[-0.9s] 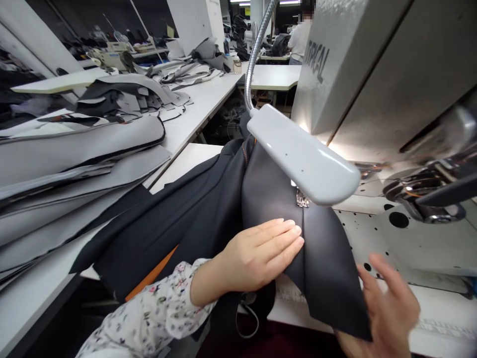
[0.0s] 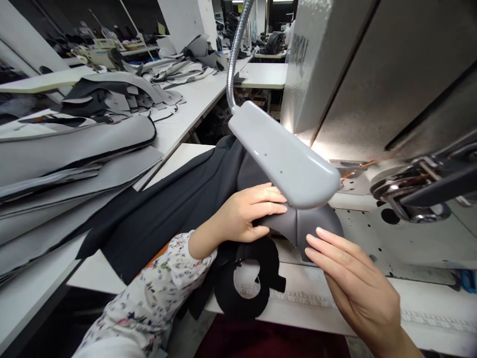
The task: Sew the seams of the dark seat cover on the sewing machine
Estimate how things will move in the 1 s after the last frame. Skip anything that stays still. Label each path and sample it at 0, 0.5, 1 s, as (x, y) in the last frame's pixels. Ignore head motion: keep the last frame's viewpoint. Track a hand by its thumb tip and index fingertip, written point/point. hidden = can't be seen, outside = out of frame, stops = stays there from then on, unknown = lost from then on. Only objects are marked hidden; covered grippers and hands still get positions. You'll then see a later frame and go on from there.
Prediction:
left hand: (271, 224)/(286, 213) (265, 205)/(281, 193) (266, 224)/(271, 203)
right hand: (326, 263)/(307, 254) (323, 234)/(305, 227) (317, 220)/(302, 206)

